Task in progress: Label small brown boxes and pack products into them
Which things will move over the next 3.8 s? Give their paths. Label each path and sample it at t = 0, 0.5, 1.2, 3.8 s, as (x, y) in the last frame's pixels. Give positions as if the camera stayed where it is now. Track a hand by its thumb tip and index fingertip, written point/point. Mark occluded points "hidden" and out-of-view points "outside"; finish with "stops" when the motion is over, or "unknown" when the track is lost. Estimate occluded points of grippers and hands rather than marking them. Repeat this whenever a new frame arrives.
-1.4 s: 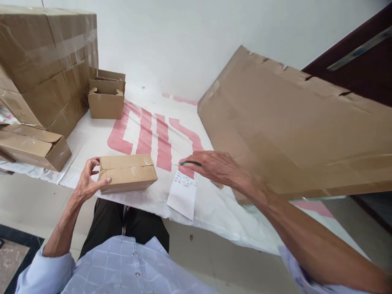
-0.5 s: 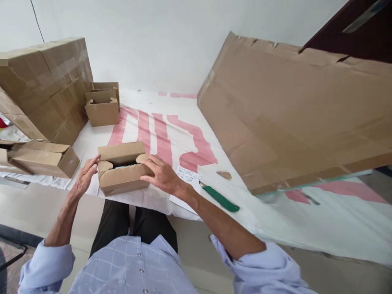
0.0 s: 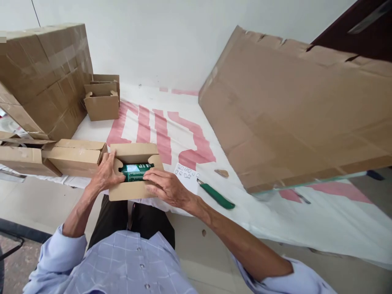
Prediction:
small brown cardboard box: (135, 172) (134, 169) (137, 172) (106, 103)
green can: (136, 171) (133, 173) (129, 174) (122, 61)
left hand: (124, 176)/(117, 149) (111, 167)/(109, 150) (113, 169)/(114, 152) (109, 82)/outside
right hand: (144, 184)/(142, 182) (140, 179)/(136, 170) (135, 182)/(130, 172) (149, 54)/(159, 12)

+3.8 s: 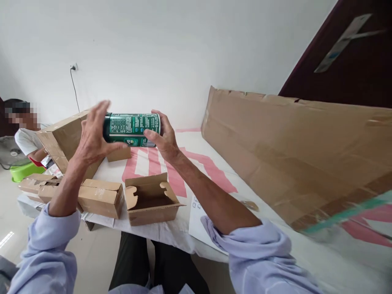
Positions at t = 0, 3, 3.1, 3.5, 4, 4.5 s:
small brown cardboard box with white label: (98, 198) (111, 192) (112, 193) (128, 196) stops
left hand: (125, 142)/(113, 108) (94, 201)/(108, 179) (98, 202)/(110, 180) (110, 204)/(120, 182) stops

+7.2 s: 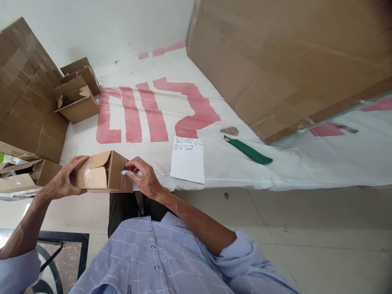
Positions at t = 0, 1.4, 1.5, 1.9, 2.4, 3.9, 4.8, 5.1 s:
small brown cardboard box with white label: (102, 172) hidden hidden hidden (101, 172) (128, 172) (133, 166) (122, 167)
right hand: (125, 171)/(124, 169) (244, 117)/(245, 119) (235, 117)/(237, 119) (234, 118)/(238, 115) (234, 130)/(230, 135) (144, 173)/(137, 159) (118, 158)/(123, 164) (191, 137)/(192, 142)

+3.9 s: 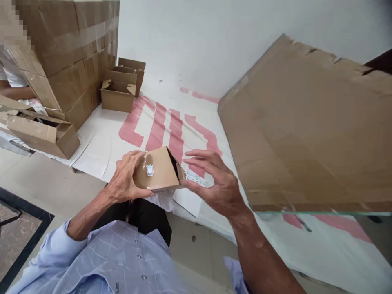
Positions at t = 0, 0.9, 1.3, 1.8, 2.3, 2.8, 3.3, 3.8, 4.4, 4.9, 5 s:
small brown cardboard box with white label: (159, 170) (167, 167) (149, 164) (154, 164) (156, 173) (163, 168) (165, 170) (172, 171) (170, 170) stops
left hand: (151, 193)/(148, 156) (160, 191)/(158, 152) (134, 178)/(125, 147) (137, 178)/(129, 145) (147, 197)/(137, 155) (158, 194)/(152, 150) (163, 191)/(162, 151) (167, 192)/(167, 152) (168, 190)/(168, 153) stops
right hand: (178, 178)/(177, 163) (175, 154)/(175, 161) (214, 169)/(211, 174) (205, 178)/(202, 179) unknown

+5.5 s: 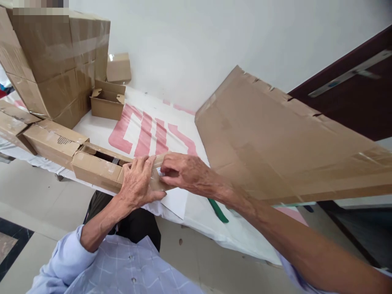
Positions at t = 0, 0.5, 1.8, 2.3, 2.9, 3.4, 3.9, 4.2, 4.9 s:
right hand: (166, 173)/(167, 177) (164, 171)/(165, 178) (167, 175)/(169, 182) (167, 177)/(170, 180) (172, 174)/(171, 181) (168, 173)/(169, 177) (167, 173)/(169, 181) (168, 171)/(170, 178) (212, 182)/(211, 187)

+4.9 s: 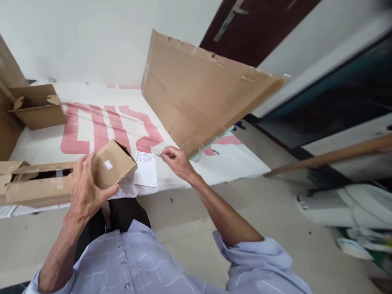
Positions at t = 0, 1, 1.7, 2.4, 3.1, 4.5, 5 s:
right hand: (162, 154)/(163, 158) (155, 163)/(154, 166) (158, 161)/(157, 163) (154, 162)/(153, 163) (153, 164)/(151, 160) (152, 167)/(150, 163) (152, 162)/(150, 165)

